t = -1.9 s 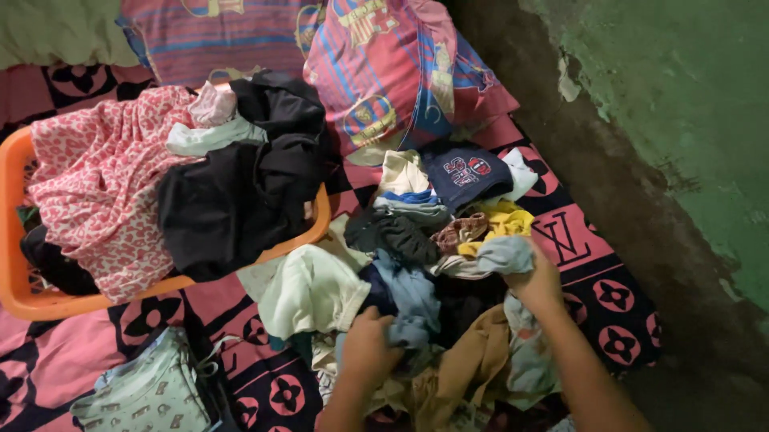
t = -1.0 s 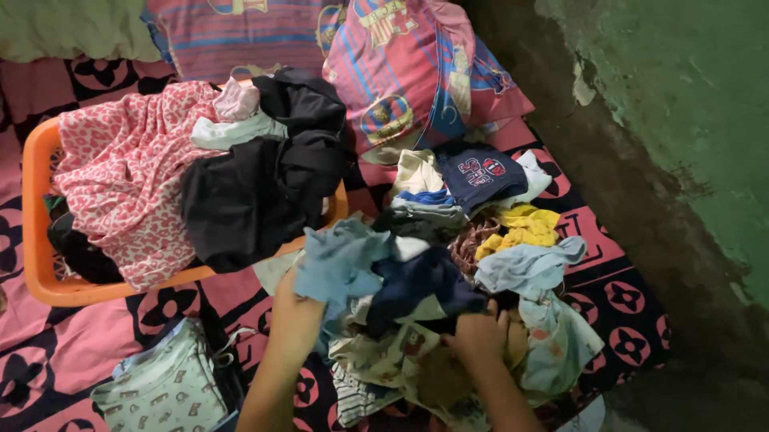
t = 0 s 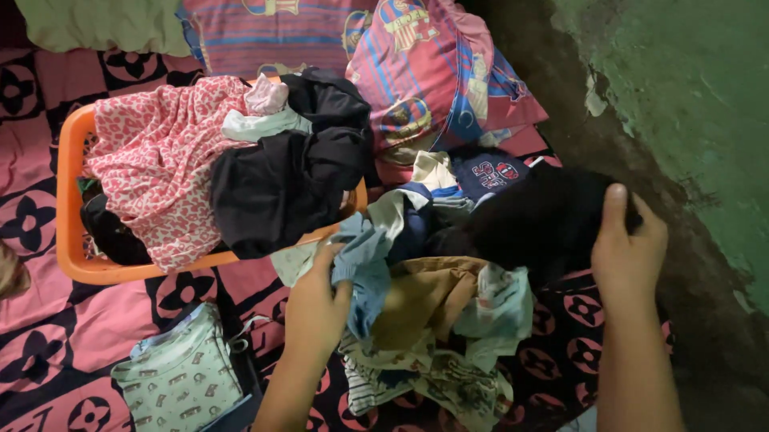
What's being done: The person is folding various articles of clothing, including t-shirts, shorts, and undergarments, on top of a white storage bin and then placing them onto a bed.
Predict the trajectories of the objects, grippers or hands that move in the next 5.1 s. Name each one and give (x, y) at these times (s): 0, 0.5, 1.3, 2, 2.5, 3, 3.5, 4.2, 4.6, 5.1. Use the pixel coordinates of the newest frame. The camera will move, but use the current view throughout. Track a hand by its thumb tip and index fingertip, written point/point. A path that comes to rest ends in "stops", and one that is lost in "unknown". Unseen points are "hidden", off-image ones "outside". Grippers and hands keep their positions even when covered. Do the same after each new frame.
navy shorts with red and white emblem: (490, 174) (490, 174) (490, 174) (490, 174) (474, 166) (453, 227) (460, 305) (454, 351) (391, 341) (244, 393)
blue elastic-waist baby pants: (363, 270) (353, 248) (343, 303) (321, 319) stops
small black garment: (547, 222) (434, 236) (427, 283) (422, 333) (485, 355) stops
olive-tan baby pants: (423, 302) (400, 323) (457, 369) stops
pale blue garment with orange print: (499, 312) (482, 326) (473, 338) hidden hidden hidden hidden hidden outside outside
dark blue shirt with pale sleeves: (406, 222) (383, 206) (385, 234) stops
left hand: (345, 282)/(340, 245) (350, 254)/(352, 206) (396, 371)/(388, 352) (431, 317)/(398, 339) (412, 305)/(412, 254) (426, 283)/(409, 231) (453, 290)/(441, 271) (349, 340)/(351, 318) (353, 385)/(347, 346) outside/(188, 420)
right hand: (613, 187)/(609, 185) (483, 298)/(468, 274) (468, 328)/(493, 260) (451, 336)/(437, 295) (476, 198)/(480, 197) (453, 286)/(449, 283) (509, 314)/(530, 283) (553, 387)/(531, 355) (384, 430)/(389, 377) (275, 419)/(280, 403)

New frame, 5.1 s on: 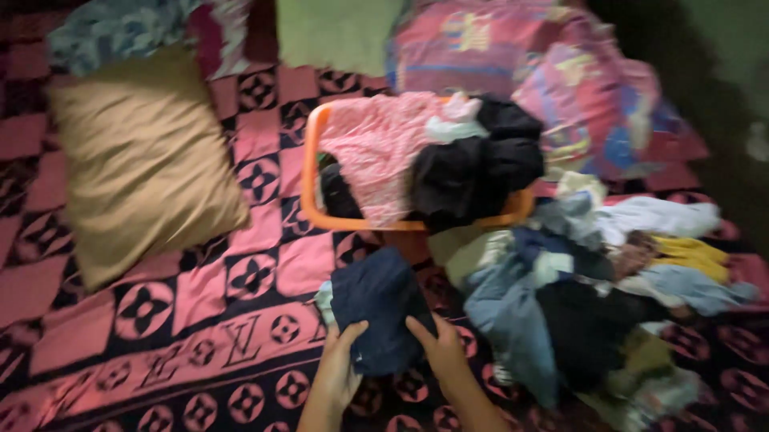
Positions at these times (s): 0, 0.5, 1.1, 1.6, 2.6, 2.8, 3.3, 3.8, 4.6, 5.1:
navy shorts with red and white emblem: (380, 310) (361, 328) (356, 313) (329, 310) (329, 310) (329, 310) hidden hidden hidden hidden
blue elastic-waist baby pants: (514, 318) (514, 318) (514, 318) (488, 244) hidden hidden hidden hidden hidden hidden
left hand: (363, 323)/(363, 303) (348, 354)/(311, 323) (339, 326)/(313, 295) (450, 298)/(450, 265) (587, 294)/(579, 252) (647, 286)/(634, 249) outside unknown
right hand: (413, 323)/(410, 318) (402, 357)/(402, 347) (421, 323)/(420, 303) (500, 298)/(487, 258) outside/(756, 246) outside/(753, 265) outside unknown

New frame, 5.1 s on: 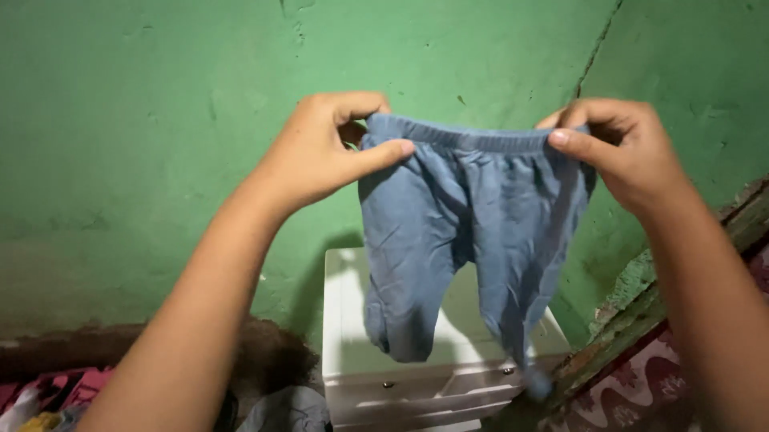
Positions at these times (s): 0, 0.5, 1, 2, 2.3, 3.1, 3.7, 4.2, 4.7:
blue elastic-waist baby pants: (469, 222) (412, 249) (414, 179) (435, 202) (474, 191) (500, 185) (501, 196) (525, 187) (560, 180)
left hand: (407, 149)/(377, 148) (401, 141)/(386, 140) (395, 113)/(406, 106) (388, 194)/(387, 182) (424, 183)/(423, 178) (462, 175)/(457, 164) (462, 171)/(461, 155) (470, 184)/(459, 184) (499, 177)/(490, 166)
right hand: (558, 137)/(562, 149) (510, 163)/(492, 135) (412, 117)/(417, 89) (497, 164)/(491, 148) (549, 144)/(543, 125) (579, 151)/(577, 131) (579, 147)/(578, 127) (596, 141)/(591, 129) (634, 143)/(625, 127)

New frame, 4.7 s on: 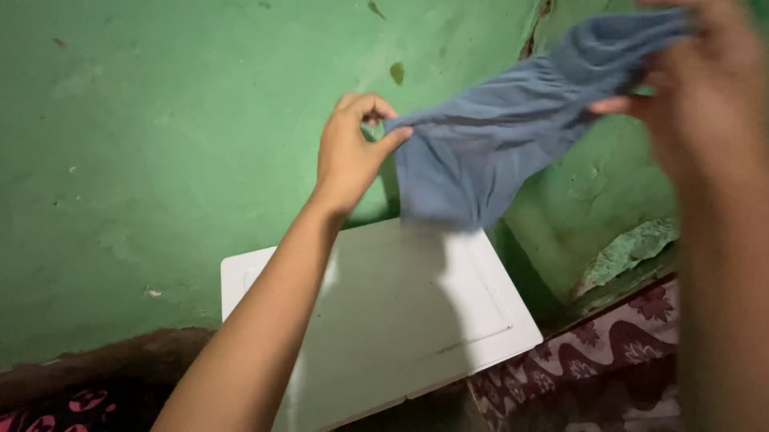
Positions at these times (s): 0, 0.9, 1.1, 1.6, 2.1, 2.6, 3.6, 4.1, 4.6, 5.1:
blue elastic-waist baby pants: (511, 126) (426, 252) (437, 246) (437, 256) (425, 298) (413, 273) (441, 283) (441, 283) (433, 274) (418, 279)
left hand: (408, 135)/(387, 119) (366, 278)/(374, 252) (426, 300)/(428, 256) (421, 312)/(423, 269) (372, 309)/(390, 306) (373, 243)/(377, 231) (397, 276)/(390, 261) (411, 254)/(405, 232) (424, 291)/(418, 255) (411, 289)/(391, 252)
right hand: (649, 40)/(635, 5) (444, 259)/(452, 227) (423, 307)/(430, 265) (450, 325)/(449, 273) (477, 332)/(465, 311) (438, 262)/(445, 244) (478, 250)/(467, 243) (443, 242)/(432, 215) (425, 284)/(418, 246) (451, 272)/(472, 244)

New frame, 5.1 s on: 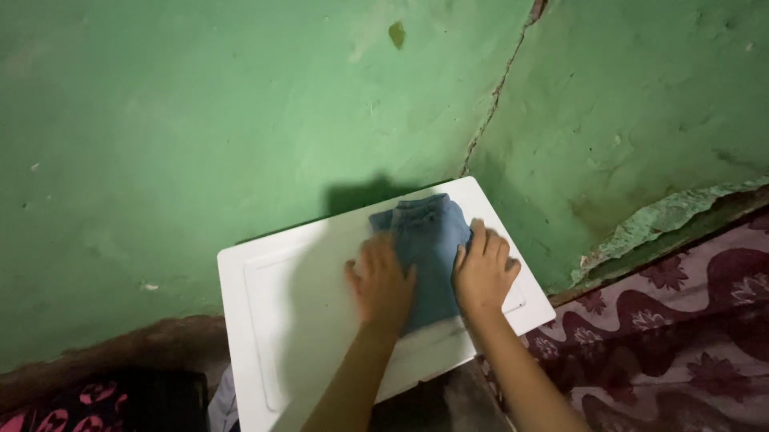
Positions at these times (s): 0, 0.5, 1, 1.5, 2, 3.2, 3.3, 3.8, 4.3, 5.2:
blue elastic-waist baby pants: (425, 258) (443, 267) (208, 431) outside hidden outside outside outside outside outside
left hand: (419, 269)/(396, 232) (409, 264)/(388, 256) outside/(194, 403) outside outside outside outside outside outside outside
right hand: (460, 248)/(480, 218) (465, 251)/(473, 243) (255, 352)/(239, 349) outside outside outside outside outside outside outside

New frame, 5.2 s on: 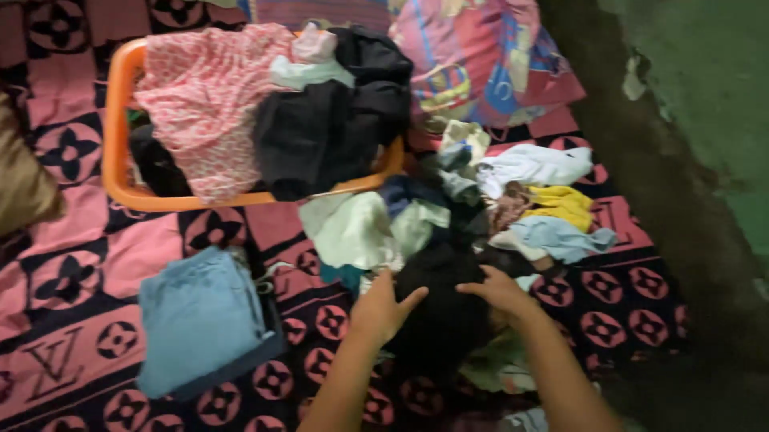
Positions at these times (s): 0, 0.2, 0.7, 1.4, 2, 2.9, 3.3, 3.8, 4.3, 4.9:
small black garment: (439, 306) (436, 312) (375, 286) (362, 345) (351, 320) (179, 229) (220, 252) (202, 285) stops
olive-tan baby pants: (502, 306) (502, 306) (502, 306) (502, 306) (502, 306) (502, 306) (502, 306) (502, 306) (483, 311) (467, 346)
left hand: (421, 292)/(393, 276) (415, 309)/(405, 294) (328, 301)/(340, 263) (316, 375)/(346, 357) (354, 323)/(353, 331) (192, 219)/(132, 202) (269, 282)/(239, 244) (308, 268)/(292, 224) (408, 326)/(416, 286) (505, 316)/(489, 298)
right hand: (462, 287)/(475, 266) (457, 288)/(450, 279) (383, 300)/(372, 242) (400, 392)/(391, 370) (382, 305)/(397, 277) (253, 237)/(262, 230) (282, 268)/(312, 247) (368, 251)/(373, 219) (463, 345)/(472, 282) (544, 333)/(539, 311)

